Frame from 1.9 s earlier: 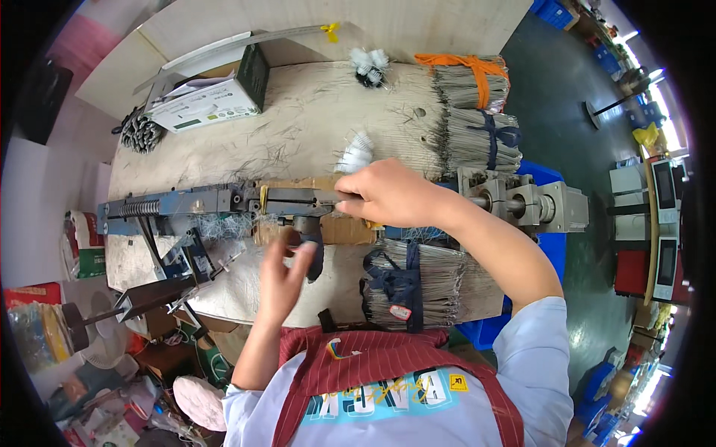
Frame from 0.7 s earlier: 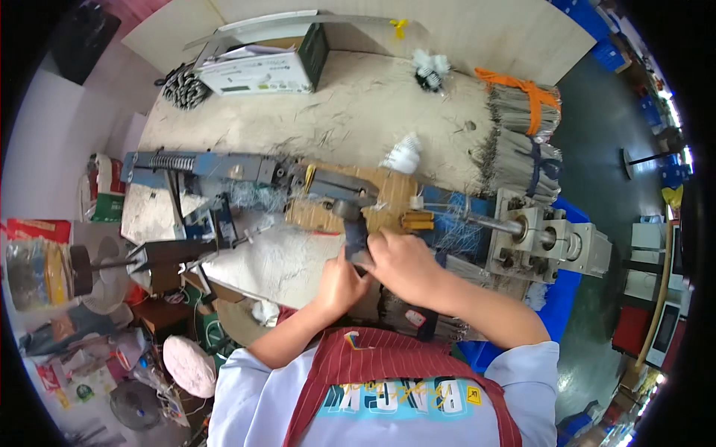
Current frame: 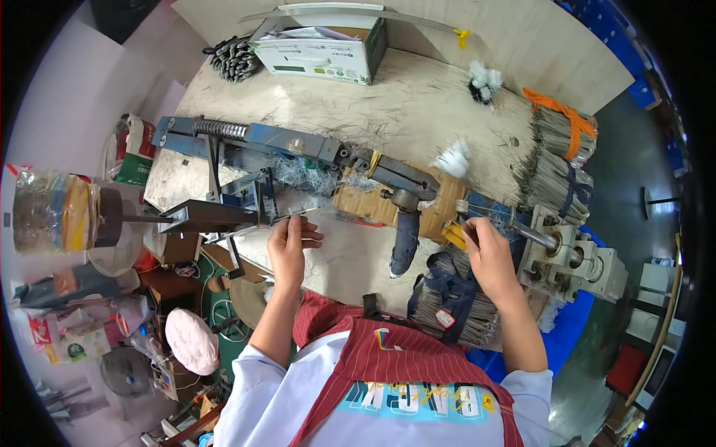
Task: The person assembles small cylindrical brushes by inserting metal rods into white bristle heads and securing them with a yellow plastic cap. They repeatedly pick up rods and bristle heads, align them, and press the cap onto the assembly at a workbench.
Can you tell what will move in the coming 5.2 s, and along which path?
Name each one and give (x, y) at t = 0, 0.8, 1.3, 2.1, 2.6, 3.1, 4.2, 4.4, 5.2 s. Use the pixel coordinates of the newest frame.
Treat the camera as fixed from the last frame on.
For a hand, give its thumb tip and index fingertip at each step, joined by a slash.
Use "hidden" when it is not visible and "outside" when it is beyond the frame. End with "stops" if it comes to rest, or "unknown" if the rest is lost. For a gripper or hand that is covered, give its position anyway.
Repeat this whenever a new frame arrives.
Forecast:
dark cloth-wrapped clamp lever: (405, 240) (405, 240) (405, 240) (405, 240) (405, 240) (405, 240) (405, 240) (405, 240) (420, 238)
sliding steel clamp jaws: (402, 177) (402, 177) (402, 177) (402, 177) (402, 177) (402, 177) (402, 177) (402, 177) (418, 180)
flat metal comb: (470, 231) (473, 258) (484, 236) (466, 193) (459, 189) (483, 206) (482, 208) (482, 208) (402, 272)
yellow bristle guide: (454, 235) (455, 252) (472, 231) (469, 214) (469, 214) (469, 214) (469, 214) (458, 218) (453, 224)
white brush bristle tuft: (295, 216) (375, 251) (467, 203) (459, 203) (462, 208) (461, 206) (469, 202) stops
left hand: (295, 216)/(306, 222) (367, 256)/(372, 272) (456, 207)/(464, 223) (450, 208)/(458, 224) (432, 192)/(462, 202) (421, 196)/(453, 202) (449, 217)/(459, 209) (467, 240)/(458, 221) (232, 267)/(232, 269)
right hand: (465, 237)/(471, 224) (466, 263)/(474, 247) (492, 238)/(498, 225) (471, 209)/(476, 196) (468, 202)/(480, 195) (495, 227)/(496, 212) (485, 235)/(483, 199) (495, 248)/(500, 217) (401, 257)/(410, 247)

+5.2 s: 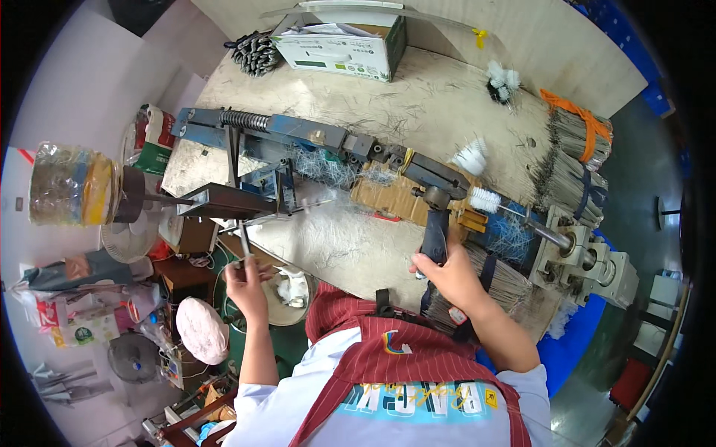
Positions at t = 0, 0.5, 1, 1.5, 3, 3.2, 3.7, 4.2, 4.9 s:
dark cloth-wrapped clamp lever: (435, 235) (441, 224) (370, 210) (396, 225) (396, 225) (407, 226) (379, 211) (413, 229) (421, 235)
sliding steel clamp jaws: (435, 177) (443, 172) (415, 171) (422, 173) stops
flat metal comb: (416, 268) (480, 233) (484, 151) hidden (447, 186) (446, 182) (445, 178) (417, 249) (483, 225)
white brush bristle tuft: (484, 200) (478, 199) (478, 146) (483, 149) stops
thin metal wire stem: (512, 212) (495, 208) hidden hidden hidden hidden hidden hidden hidden
thin metal wire stem: hidden hidden hidden hidden (450, 192) (447, 191) (450, 189) (496, 209) (496, 209)
left hand: (248, 258)/(248, 260) (436, 276)/(445, 254) (343, 209)/(350, 209) (354, 235)/(359, 233) (376, 190)/(376, 194) (420, 228)/(411, 221) (374, 220)/(366, 214) (423, 264)/(417, 248) (311, 210)/(319, 217)
right hand: (416, 253)/(425, 244) (501, 232)/(501, 211) (504, 161)/(502, 164) (519, 311)/(530, 310) (453, 197)/(465, 197) (452, 195)/(460, 194) (452, 194)/(459, 192) (431, 252)/(439, 247) (481, 234)/(487, 220)

